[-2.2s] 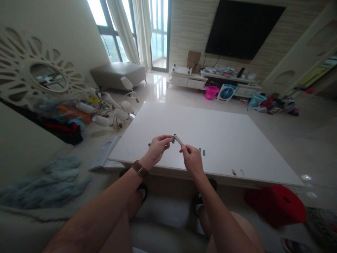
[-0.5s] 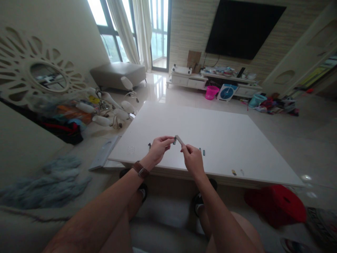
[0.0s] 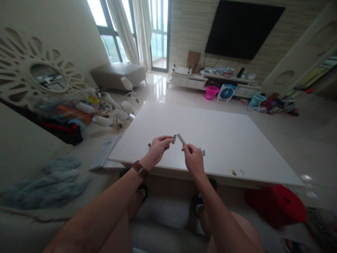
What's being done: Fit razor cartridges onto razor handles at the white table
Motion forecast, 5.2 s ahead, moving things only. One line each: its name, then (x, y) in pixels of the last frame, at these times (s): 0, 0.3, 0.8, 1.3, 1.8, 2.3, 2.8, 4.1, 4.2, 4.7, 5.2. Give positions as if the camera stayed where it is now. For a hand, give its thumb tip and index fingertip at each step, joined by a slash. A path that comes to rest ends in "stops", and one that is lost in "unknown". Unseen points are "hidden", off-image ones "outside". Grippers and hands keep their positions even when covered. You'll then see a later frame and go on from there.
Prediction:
beige toothbrush: (183, 142) (182, 143) (185, 140) (195, 138) (188, 138) (186, 136) (183, 138) (197, 140) (199, 140) (210, 145) (207, 153)
dark green razor cartridge: (174, 139) (175, 141) (176, 140) (179, 142) (178, 142) (171, 139) (172, 143) (179, 146) (180, 146) (198, 150) (203, 159)
left hand: (175, 140)/(174, 139) (175, 140)/(174, 139) (177, 141)/(176, 140) (179, 143)/(179, 142) (178, 143)/(180, 143) (176, 142)/(174, 139) (175, 147)/(175, 140) (179, 149)/(178, 145) (180, 150)/(179, 146) (186, 156)/(183, 153) (180, 149)/(183, 148)
right hand: (184, 143)/(184, 154) (182, 144)/(182, 155) (186, 143)/(185, 153) (191, 139)/(187, 144) (179, 141)/(179, 141) (177, 139)/(179, 137) (176, 144)/(179, 148) (182, 145)/(188, 143) (182, 145)/(189, 144) (197, 151)/(201, 150) (204, 158)/(205, 158)

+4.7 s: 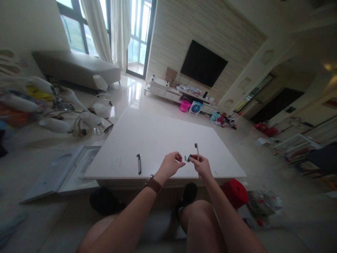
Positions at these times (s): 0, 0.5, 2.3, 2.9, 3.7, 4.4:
beige toothbrush: (198, 153) (190, 159) (148, 160) stops
dark green razor cartridge: (190, 157) (188, 165) hidden (180, 164) (183, 165) (184, 165)
clear plastic cartridge tray: (117, 163) (117, 163) (117, 163) (117, 170) (173, 155) (171, 156)
left hand: (184, 164)/(182, 161) (178, 158)/(179, 156) (177, 154)/(183, 153) (179, 150)/(184, 156) (175, 155)/(175, 152) (174, 156)/(173, 153)
right hand: (189, 158)/(190, 157) (188, 164)/(189, 164) (149, 162)/(149, 161) (119, 179)/(117, 175) (177, 159)/(174, 156) (187, 166)/(184, 166)

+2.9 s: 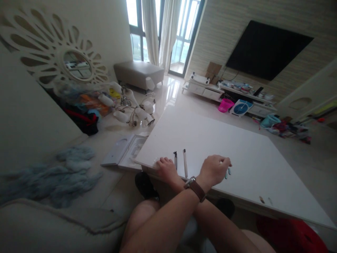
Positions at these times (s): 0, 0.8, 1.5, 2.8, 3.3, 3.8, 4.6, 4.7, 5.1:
dark green razor cartridge: (226, 176) (225, 176) (224, 176) (243, 164) (242, 165) (233, 168) stops
clear plastic cartridge tray: (157, 161) (216, 162) (213, 162) (218, 162) (222, 166) (224, 169) stops
left hand: (227, 159)/(232, 168) (218, 162)/(217, 159) (216, 163)/(214, 159) (217, 157)/(220, 159) (222, 161)/(225, 163) (225, 164)/(227, 166) (227, 166)/(227, 167) stops
right hand: (158, 170)/(157, 165) (220, 168)/(217, 163) (227, 177)/(223, 177) (241, 167)/(235, 163) (237, 166)/(236, 166) (229, 168)/(227, 169) (234, 167)/(231, 166) (232, 170)/(229, 168) (224, 173)/(221, 169)

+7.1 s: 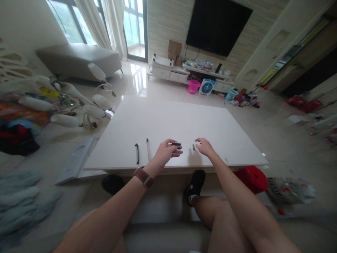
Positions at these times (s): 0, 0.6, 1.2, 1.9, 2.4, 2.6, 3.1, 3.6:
dark green razor cartridge: (176, 144) (174, 141) (174, 140) (174, 141) (174, 142) (172, 141) (154, 150) (139, 158)
dark green razor cartridge: (179, 148) (176, 144) (173, 143) (174, 144) (174, 145) (172, 145) (154, 153) (138, 161)
dark green razor cartridge: (193, 147) (191, 147) (186, 136) (177, 143) (177, 148) (174, 149) (153, 158) (135, 165)
clear plastic cartridge tray: (176, 147) (174, 144) (173, 143) (173, 146) (175, 145) (172, 145) (174, 143) (139, 161)
left hand: (178, 147)/(177, 143) (175, 144)/(175, 140) (171, 141)/(174, 138) (175, 143)/(177, 139) (177, 149)/(176, 139) (174, 150)/(175, 139) (175, 147)/(171, 137) (182, 150)/(174, 127)
right hand: (197, 144)/(195, 142) (193, 149)/(191, 148) (188, 138)/(186, 138) (177, 150)/(174, 152) (181, 145)/(177, 144) (176, 151)/(173, 144) (176, 150)/(174, 142) (141, 164)/(138, 159)

